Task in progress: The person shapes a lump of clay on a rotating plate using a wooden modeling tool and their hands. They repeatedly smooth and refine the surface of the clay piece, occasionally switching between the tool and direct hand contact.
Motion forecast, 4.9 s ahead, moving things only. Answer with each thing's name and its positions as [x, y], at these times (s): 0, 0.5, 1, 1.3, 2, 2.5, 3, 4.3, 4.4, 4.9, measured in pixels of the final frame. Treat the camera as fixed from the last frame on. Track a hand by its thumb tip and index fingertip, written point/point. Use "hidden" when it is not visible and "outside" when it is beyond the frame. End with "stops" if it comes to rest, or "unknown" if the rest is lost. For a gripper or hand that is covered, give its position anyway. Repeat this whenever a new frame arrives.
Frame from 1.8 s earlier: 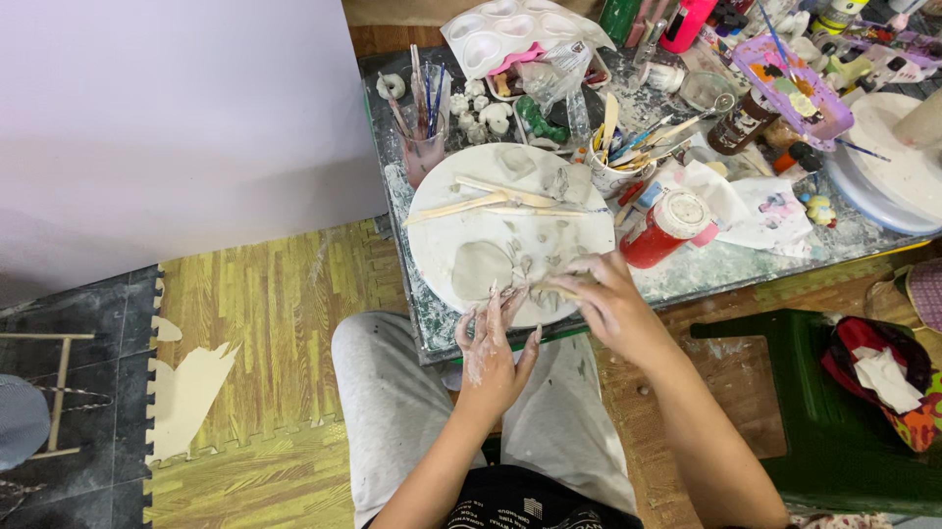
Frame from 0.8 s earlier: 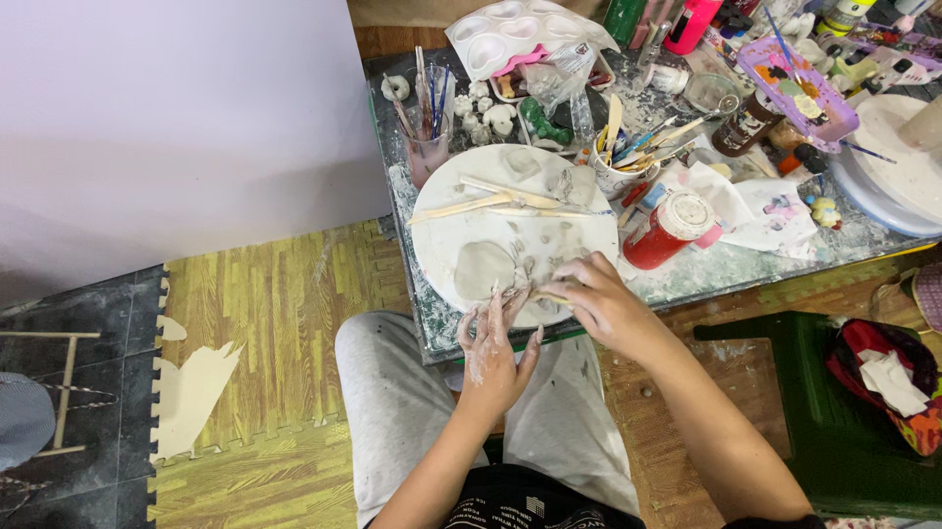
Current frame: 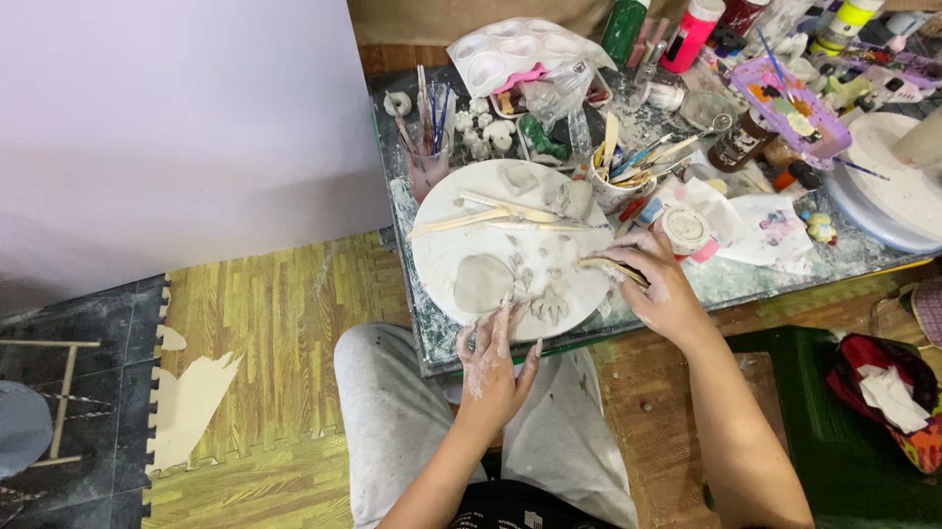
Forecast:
round yellow sponge: [612, 269] [609, 265] [601, 256] [584, 267] [585, 239] stops
wooden modeling knife: [458, 222] [458, 222] [458, 222] [458, 222] [458, 222] [458, 222] [457, 215] [640, 351] [655, 347] [598, 351]
left hand: [536, 350]/[504, 304] [540, 356]/[525, 316] [533, 351]/[513, 310] [532, 352]/[510, 310] [537, 350]/[519, 307] [539, 348]/[525, 308] [536, 350]/[521, 308] [541, 336]/[537, 287] [542, 335]/[541, 285] [550, 345]/[549, 297]
right hand: [622, 282]/[602, 255] [607, 273]/[600, 250] [605, 265]/[597, 241] [592, 277]/[577, 253] [521, 208]/[504, 182] [511, 218]/[502, 206] [469, 216]/[465, 202] [623, 353]/[625, 339] [645, 349]/[646, 337] [586, 351]/[597, 348]

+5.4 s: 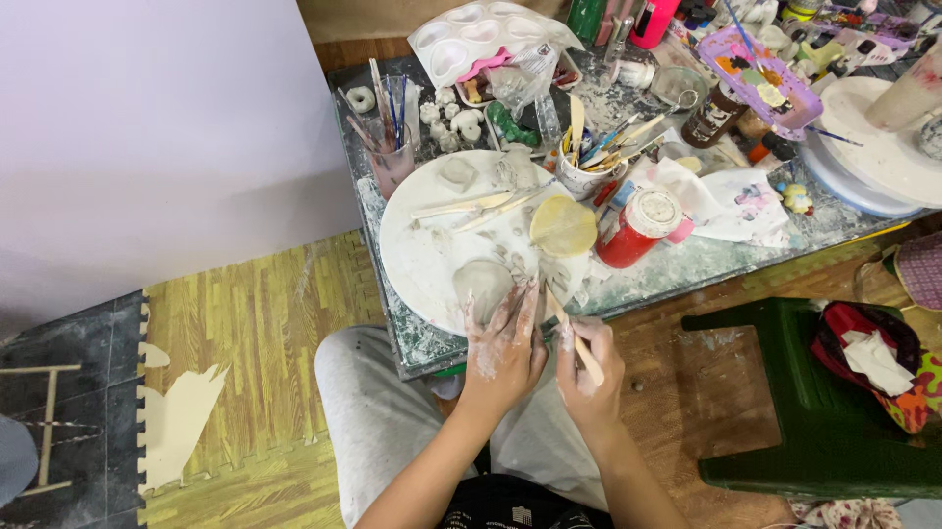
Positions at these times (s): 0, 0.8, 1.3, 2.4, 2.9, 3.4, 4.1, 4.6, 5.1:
wooden modeling knife: [574, 335] [596, 342] [580, 332] [603, 327] [573, 331] [605, 315] [620, 290] [581, 284] [553, 306]
left hand: [540, 340]/[532, 284] [545, 349]/[530, 287] [539, 345]/[533, 286] [539, 340]/[541, 284] [531, 338]/[528, 281] [527, 339]/[516, 281] [532, 335]/[518, 279] [511, 334]/[492, 269] [529, 340]/[504, 275]
right hand: [564, 335]/[572, 327] [587, 338]/[598, 332] [574, 337]/[579, 321] [595, 328]/[598, 318] [564, 330]/[570, 322] [593, 315]/[602, 304] [628, 298]/[624, 283] [584, 285]/[579, 282] [545, 308]/[552, 300]

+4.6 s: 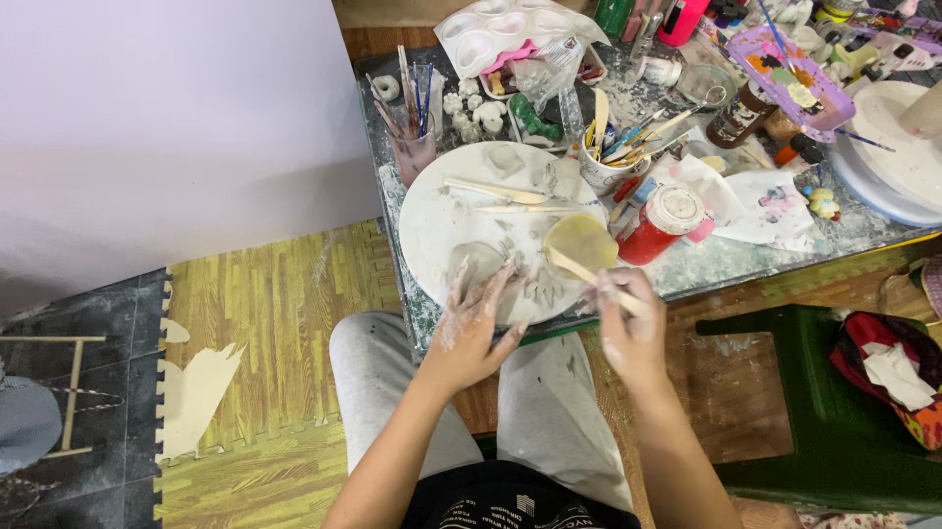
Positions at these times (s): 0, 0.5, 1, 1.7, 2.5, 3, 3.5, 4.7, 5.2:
wooden modeling knife: [596, 281] [567, 300] [602, 277] [670, 256] [642, 285] [579, 290] [607, 274] [584, 285] [600, 270]
left hand: [523, 327]/[508, 261] [541, 333]/[519, 268] [542, 334]/[520, 266] [522, 328]/[516, 274] [537, 319]/[535, 264] [540, 324]/[529, 263] [517, 327]/[504, 268] [519, 335]/[491, 283] [523, 334]/[491, 282]
right hand: [599, 282]/[594, 279] [558, 302]/[566, 294] [600, 284]/[596, 269] [678, 280]/[669, 258] [613, 279]/[622, 278] [565, 288]/[572, 275] [577, 277]/[585, 270] [561, 291]/[568, 280] [573, 274]/[579, 269]

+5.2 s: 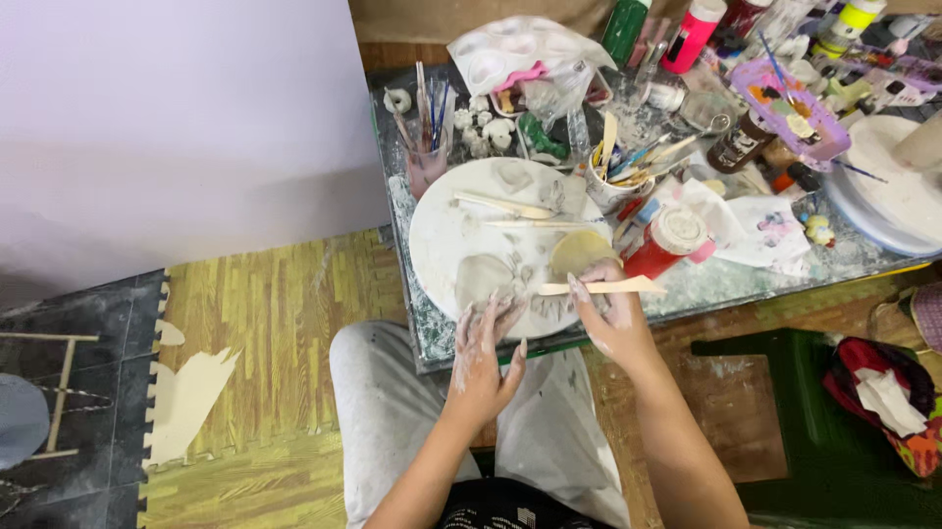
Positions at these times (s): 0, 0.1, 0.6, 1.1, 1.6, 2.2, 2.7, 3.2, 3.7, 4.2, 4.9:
wooden modeling knife: [601, 287] [605, 289] [594, 303] [611, 297] [641, 297] [650, 308] [670, 339] [605, 359] [591, 339] [611, 351] [592, 337]
small grooved clay piece: [549, 304] [549, 304] [549, 304] [549, 304] [549, 304] [549, 304] [549, 304] [570, 290] [570, 290] [577, 287] [577, 287]
left hand: [523, 348]/[494, 294] [524, 350]/[497, 295] [524, 349]/[498, 296] [525, 351]/[499, 300] [526, 347]/[488, 296] [539, 347]/[527, 299] [547, 358]/[529, 302] [533, 341]/[547, 282] [530, 339]/[536, 274] [534, 340]/[529, 274] [554, 345]/[552, 284]
right hand: [574, 290]/[580, 286] [579, 291]/[586, 285] [572, 301]/[581, 296] [582, 292]/[595, 291] [611, 290]/[616, 283] [645, 308]/[653, 277] [672, 323]/[638, 294] [574, 344]/[570, 330] [571, 329]/[573, 316] [589, 338]/[598, 333] [579, 325]/[584, 323]

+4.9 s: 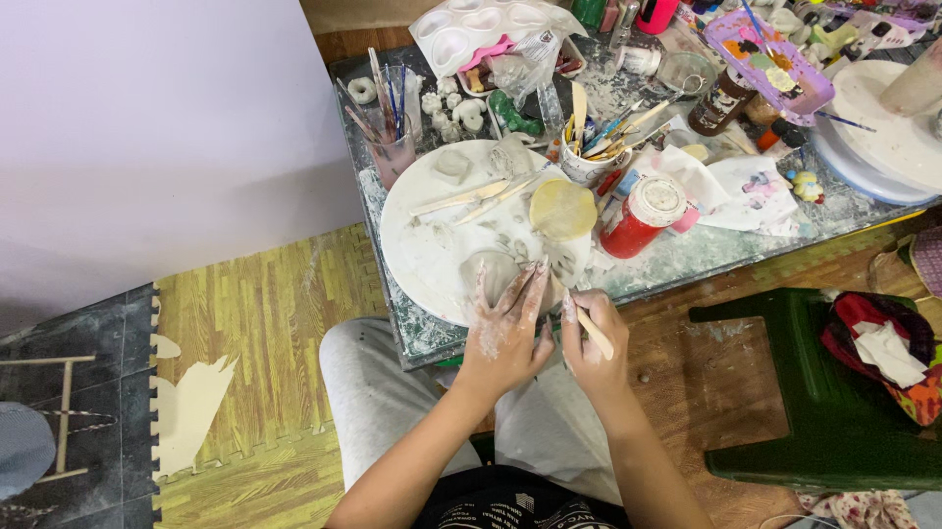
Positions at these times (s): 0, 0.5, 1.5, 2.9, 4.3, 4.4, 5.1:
round yellow sponge: [562, 210] [562, 210] [562, 210] [560, 232] stops
wooden modeling knife: [583, 316] [598, 321] [642, 297] [616, 252] [538, 226] [539, 226] [542, 220]
left hand: [546, 327]/[537, 265] [549, 324]/[531, 264] [511, 309]/[502, 242] [526, 318]/[519, 251] [523, 321]/[521, 241] [523, 321]/[521, 240] [529, 321]/[510, 240]
right hand: [569, 305]/[574, 302] [578, 307]/[583, 300] [621, 287]/[608, 270] [566, 264]/[605, 251] [578, 237]/[577, 185] [576, 237]/[573, 191] [565, 236]/[559, 214]

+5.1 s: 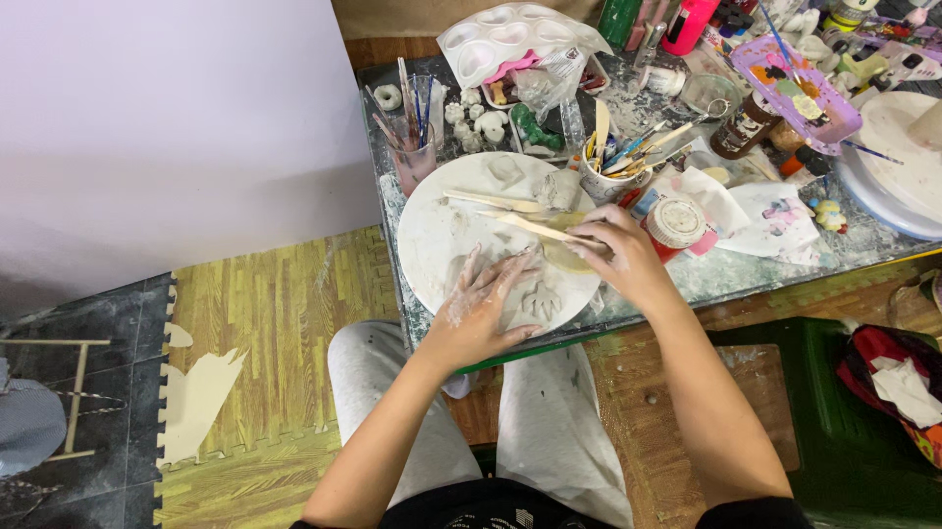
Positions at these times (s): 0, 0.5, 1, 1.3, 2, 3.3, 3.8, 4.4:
wooden modeling knife: [556, 234] [611, 258] [591, 272] [585, 281] stops
left hand: [539, 334]/[524, 252] [520, 303]/[500, 241] [509, 328]/[505, 278] [521, 324]/[512, 270] [531, 329]/[511, 267] [532, 330]/[523, 276] [531, 332]/[520, 276] [528, 333]/[511, 271]
right hand: [579, 251]/[574, 229] [638, 261]/[635, 249] [626, 273]/[611, 265] [619, 280]/[604, 272] [613, 280]/[598, 282] [587, 286]/[579, 280] [587, 289]/[584, 286] [585, 285]/[575, 282]

